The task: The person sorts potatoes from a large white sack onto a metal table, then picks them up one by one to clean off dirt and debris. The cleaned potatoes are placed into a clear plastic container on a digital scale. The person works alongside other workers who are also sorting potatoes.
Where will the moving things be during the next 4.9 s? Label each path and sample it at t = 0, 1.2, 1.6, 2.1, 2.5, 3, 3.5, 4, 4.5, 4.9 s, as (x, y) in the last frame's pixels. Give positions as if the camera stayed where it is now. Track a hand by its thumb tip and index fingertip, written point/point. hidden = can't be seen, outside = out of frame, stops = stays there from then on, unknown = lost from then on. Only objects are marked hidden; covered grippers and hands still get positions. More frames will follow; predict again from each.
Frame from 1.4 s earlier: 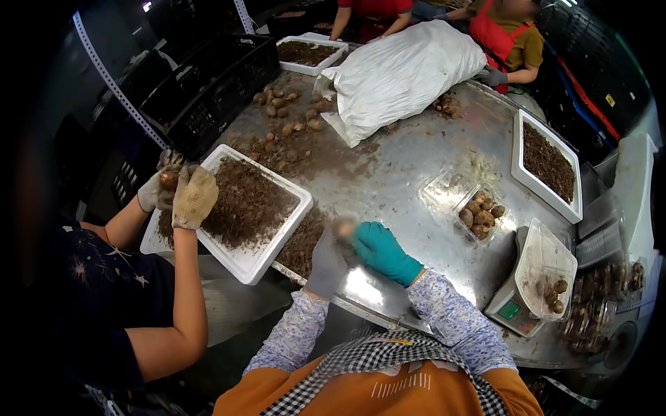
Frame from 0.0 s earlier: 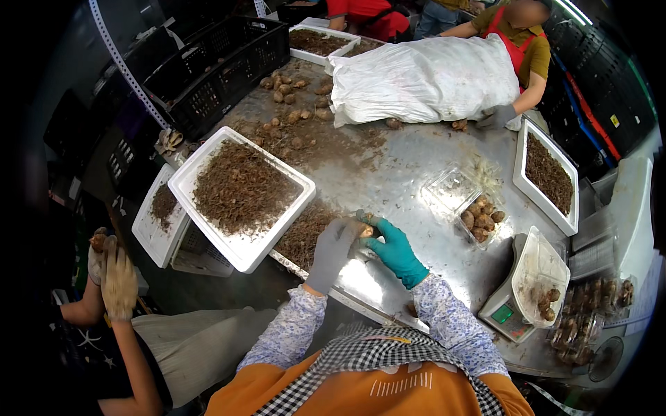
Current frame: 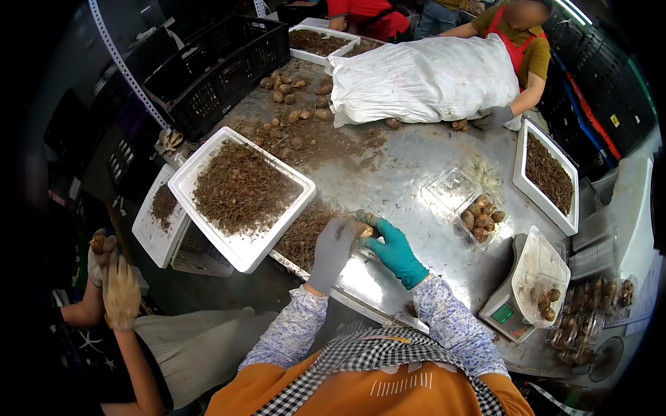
small brown potato: (363, 230) (367, 237) (374, 249) (391, 249) (400, 251) (418, 260) (440, 262) (450, 261) (572, 297) hidden
clear clamshell container of potatoes: (470, 210) (470, 210) (470, 210) (470, 210) (470, 210) (470, 210) (470, 210) (470, 210) (476, 211) (462, 261)
left hand: (352, 227)/(358, 226) (364, 246)/(362, 224) (358, 239)/(362, 224) (383, 247)/(381, 239) (398, 248)/(391, 236) (400, 242)/(401, 242) (436, 261)/(439, 253) (442, 258)/(450, 244) (461, 229)/(468, 224) (450, 294)/(453, 287)
right hand: (364, 243)/(363, 219) (383, 239)/(379, 220) (375, 263)/(375, 235) (387, 259)/(389, 234) (400, 260)/(405, 232) (415, 270)/(417, 245) (433, 270)/(436, 251) (453, 267)/(447, 250) (567, 294)/(576, 291) (555, 286)/(556, 283)

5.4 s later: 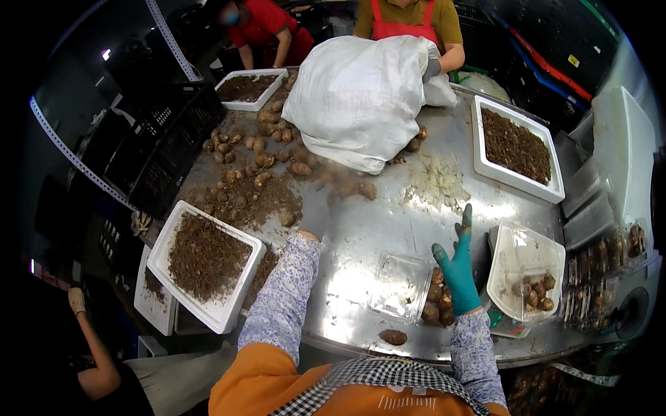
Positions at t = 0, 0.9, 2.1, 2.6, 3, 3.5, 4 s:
large white sack: (359, 101) (377, 91) (367, 87) (368, 87) (351, 85) (301, 91) (280, 118)
left hand: (326, 191)/(324, 182) (343, 237)/(344, 233) (347, 235)/(347, 232) (347, 236)/(346, 233) (348, 236)/(347, 233) (350, 233)/(350, 230) (293, 183)/(311, 187)
right hand: (432, 247)/(465, 210) (431, 116)/(423, 115) (380, 110)/(383, 105) (367, 113)/(378, 110) (326, 123)/(345, 107) (356, 128)/(353, 130) (329, 166)/(341, 180)

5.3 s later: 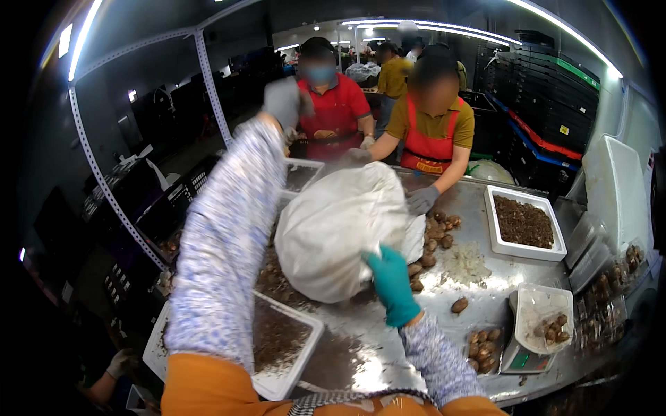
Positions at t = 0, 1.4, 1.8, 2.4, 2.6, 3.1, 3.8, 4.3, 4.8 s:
large white sack: (343, 229) (281, 157) (288, 181) (300, 160) (309, 160) (305, 165) (295, 137) (272, 102) (262, 95)
left hand: (302, 118)/(302, 115) (200, 89)/(205, 97) (208, 112)/(209, 121) (179, 71)/(179, 76) (288, 140)/(286, 128) (329, 237)/(287, 243) (318, 221)/(282, 213) (309, 214)/(280, 197) (284, 199)/(260, 183)
right hand: (358, 257)/(354, 256) (314, 44)/(312, 48) (319, 59)/(317, 67) (332, 151)/(344, 121) (313, 187)/(309, 175) (321, 29)/(320, 31) outside/(308, 1) outside (343, 19)/(346, 29)

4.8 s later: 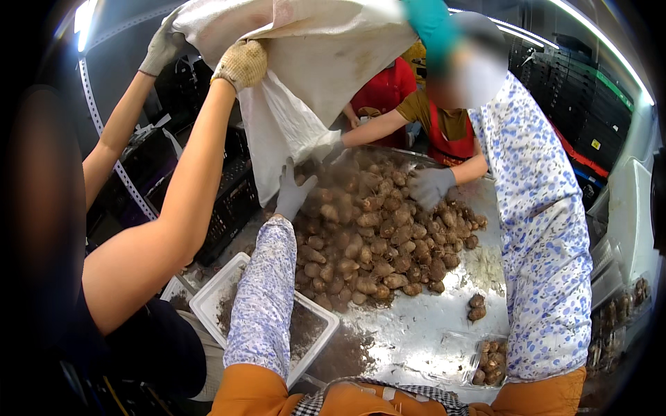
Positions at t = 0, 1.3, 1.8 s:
large white sack: (302, 62) (163, 218) (121, 285)
left hand: (315, 178)/(290, 159) (175, 278)/(176, 285) (128, 343)/(128, 339)
right hand: outside/(402, 3) (206, 340)/(208, 310) (373, 354)/(356, 356)

